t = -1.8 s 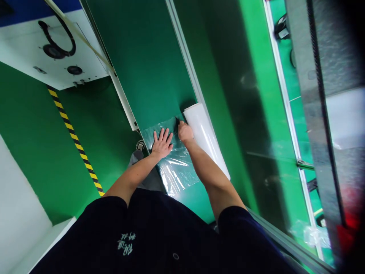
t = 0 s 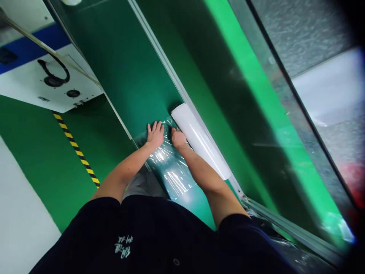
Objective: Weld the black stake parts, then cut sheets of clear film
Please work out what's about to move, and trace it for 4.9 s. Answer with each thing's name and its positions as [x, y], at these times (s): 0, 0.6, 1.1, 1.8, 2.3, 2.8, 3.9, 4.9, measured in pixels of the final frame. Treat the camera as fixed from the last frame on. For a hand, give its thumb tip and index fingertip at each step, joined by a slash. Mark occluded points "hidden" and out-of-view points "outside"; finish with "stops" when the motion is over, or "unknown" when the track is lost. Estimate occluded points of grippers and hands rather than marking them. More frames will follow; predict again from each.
black utility knife: [171, 130] [172, 131] [178, 138] [189, 153] [200, 171] [209, 188] [182, 188] [201, 178]
sheet of clear film: [168, 161] [168, 161] [168, 161] [168, 161] [168, 161] [168, 161] [170, 157] [170, 149]
left hand: [163, 133]/[164, 124] [165, 126]/[169, 120] [164, 126]/[168, 119] [164, 125]/[168, 117] [165, 126]/[168, 116] [165, 125]/[167, 115] [161, 122]/[166, 114] [166, 126]/[166, 123]
right hand: [174, 132]/[172, 131] [174, 132]/[172, 131] [180, 140]/[178, 137] [191, 158]/[189, 154] [202, 176]/[199, 170] [212, 194]/[208, 187] [176, 186]/[178, 189] [198, 176]/[195, 174]

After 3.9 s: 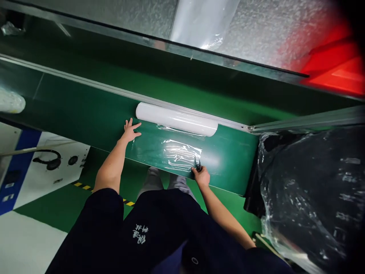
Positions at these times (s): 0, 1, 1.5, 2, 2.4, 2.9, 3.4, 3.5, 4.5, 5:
black utility knife: [198, 165] [204, 146] [254, 201] outside outside outside outside outside outside hidden
sheet of clear film: [168, 150] [161, 144] [179, 161] [238, 214] [251, 242] [216, 221] [228, 241] [228, 245] outside outside
left hand: [140, 132]/[139, 123] [146, 132]/[144, 129] [154, 134]/[154, 125] [242, 162]/[242, 147] [242, 196]/[229, 174] [161, 183]/[158, 165] [193, 205]/[198, 183] [198, 211]/[204, 188] outside outside
right hand: [192, 167]/[197, 168] [200, 146]/[198, 146] [231, 189]/[237, 188] outside outside outside outside outside outside unknown

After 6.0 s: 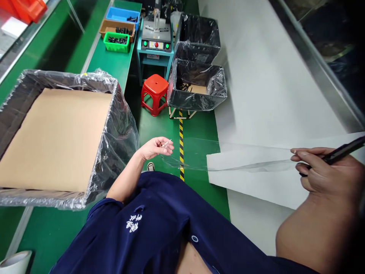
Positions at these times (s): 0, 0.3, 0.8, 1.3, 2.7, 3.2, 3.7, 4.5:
black utility knife: [341, 152] [321, 127] [270, 106] [266, 92] [211, 25] [196, 18] [183, 11] [188, 7]
sheet of clear film: [228, 158] [227, 138] [222, 114] [225, 101] [172, 41] [159, 37] [149, 27] [150, 12]
left hand: [167, 152]/[171, 143] [171, 135]/[172, 128] [187, 100]/[181, 101] [186, 89]/[185, 90] [133, 30]/[132, 31] [123, 22]/[121, 25] [117, 14]/[116, 19] outside
right hand: [292, 152]/[302, 153] [282, 133]/[290, 133] [254, 112]/[258, 112] [250, 99]/[254, 100] [200, 34]/[202, 37] unknown

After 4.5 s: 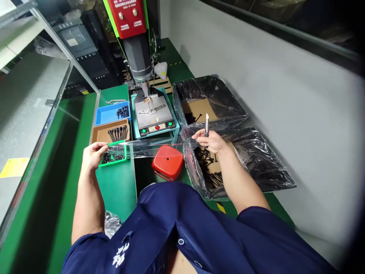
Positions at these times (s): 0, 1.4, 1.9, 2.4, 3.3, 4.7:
black utility knife: [206, 128] hidden hidden hidden [193, 169] [248, 131]
sheet of clear film: [151, 149] [121, 210] outside [117, 269] [134, 218] [211, 126]
left hand: [109, 147]/[107, 145] outside outside outside [77, 221]/[77, 213] [195, 98]/[195, 98]

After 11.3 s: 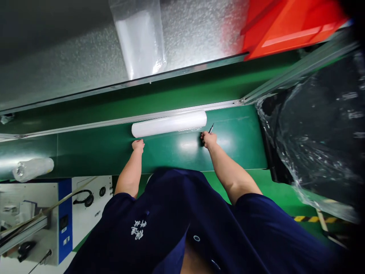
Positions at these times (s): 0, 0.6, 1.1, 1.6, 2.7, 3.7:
black utility knife: [210, 130] [206, 135] [206, 135] [215, 137] [240, 105] [271, 151]
white roll of film: [169, 124] [169, 124] [168, 124] [167, 127] [166, 141] [163, 158]
left hand: [143, 139]/[141, 140] [140, 141]/[139, 141] [140, 142]/[139, 142] [136, 144]/[134, 144] [111, 116]/[109, 115] [106, 159]/[105, 159]
right hand: [201, 133]/[205, 132] [201, 130]/[199, 132] [197, 132]/[198, 132] [202, 134]/[206, 135] [220, 97]/[226, 101] [246, 139]/[248, 145]

